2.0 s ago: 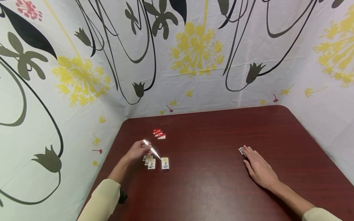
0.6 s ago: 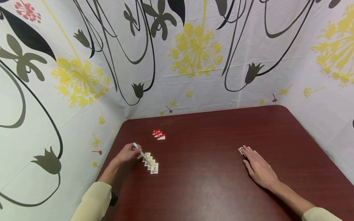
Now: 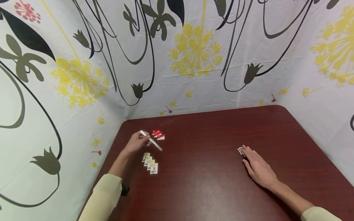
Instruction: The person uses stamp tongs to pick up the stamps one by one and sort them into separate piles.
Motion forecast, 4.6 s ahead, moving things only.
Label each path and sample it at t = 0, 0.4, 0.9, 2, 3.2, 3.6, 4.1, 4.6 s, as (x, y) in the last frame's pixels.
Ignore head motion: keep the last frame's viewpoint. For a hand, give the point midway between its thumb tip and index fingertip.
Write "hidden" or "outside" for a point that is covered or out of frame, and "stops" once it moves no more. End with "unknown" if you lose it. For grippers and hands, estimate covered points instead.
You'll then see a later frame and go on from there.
metal stamp tongs: (151, 141) (180, 139) (222, 152) (237, 157) (225, 150) (222, 149) (223, 153) (218, 146)
yellow and white stamp: hidden hidden (253, 172) (254, 171) (242, 163) (240, 163) (240, 163) (236, 156)
left hand: (152, 137) (181, 135) (222, 147) (238, 153) (225, 145) (222, 145) (225, 149) (219, 143)
right hand: (245, 155) (246, 153) (252, 152) (254, 157) (246, 157) stops

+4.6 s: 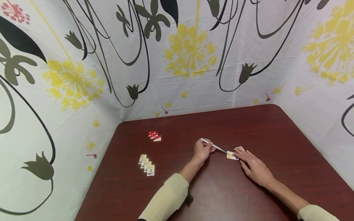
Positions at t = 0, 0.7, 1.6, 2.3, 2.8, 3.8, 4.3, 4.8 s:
metal stamp tongs: (214, 146) (215, 147) (212, 143) (187, 140) (159, 150) (135, 167) (133, 165) (135, 148)
yellow and white stamp: (232, 156) (232, 155) (230, 151) (204, 148) (176, 159) (153, 173) stops
left hand: (215, 143) (215, 143) (212, 140) (188, 137) (160, 148) (136, 165) (134, 162) (134, 145)

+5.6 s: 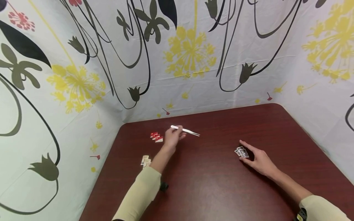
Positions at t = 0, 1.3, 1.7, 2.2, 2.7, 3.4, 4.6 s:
metal stamp tongs: (185, 131) (225, 142) (225, 143) (224, 142) (218, 141) (217, 143) (220, 144)
gray stamp with white border: (244, 153) (244, 153) (244, 153) (242, 152) (236, 149) (235, 150) (237, 152)
left hand: (186, 128) (227, 139) (228, 140) (227, 140) (219, 138) (219, 141) (221, 142)

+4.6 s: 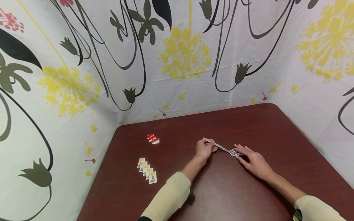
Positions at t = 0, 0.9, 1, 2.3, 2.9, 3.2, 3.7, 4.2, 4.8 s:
metal stamp tongs: (216, 145) (214, 146) (215, 146) (215, 145) (214, 144) (212, 142) (199, 131) (193, 126) (192, 126)
gray stamp with white border: (233, 152) (230, 150) (230, 150) (230, 151) (231, 152) (229, 151) (215, 139) (206, 133) (205, 132)
left hand: (218, 142) (215, 143) (216, 144) (216, 142) (215, 141) (213, 139) (200, 128) (193, 123) (192, 122)

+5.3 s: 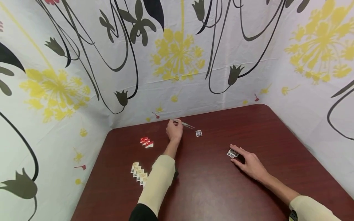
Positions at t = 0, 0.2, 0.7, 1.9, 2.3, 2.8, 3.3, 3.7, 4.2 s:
metal stamp tongs: (184, 124) (198, 129) (218, 141) (208, 143) (209, 146) (216, 151) (212, 150) (213, 148) (209, 148)
gray stamp with white border: (234, 152) (234, 152) (234, 152) (225, 151) (225, 153) (229, 157) (229, 158) stops
left hand: (183, 121) (197, 125) (218, 137) (208, 139) (209, 143) (216, 148) (212, 145) (214, 144) (211, 145)

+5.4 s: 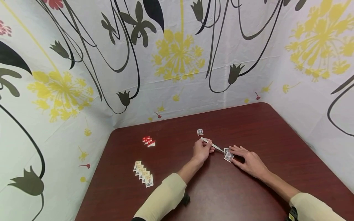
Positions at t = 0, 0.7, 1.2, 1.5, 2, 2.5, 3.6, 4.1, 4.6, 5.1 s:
metal stamp tongs: (214, 146) (209, 146) (195, 130) (192, 125) (191, 125) (191, 125) (211, 138) (215, 139) (215, 142) (210, 140)
gray stamp with white border: (229, 157) (224, 156) (209, 138) (205, 134) (203, 133) stops
left hand: (215, 142) (210, 142) (196, 127) (194, 122) (193, 121) (193, 120) (212, 134) (215, 135) (218, 138) (212, 137)

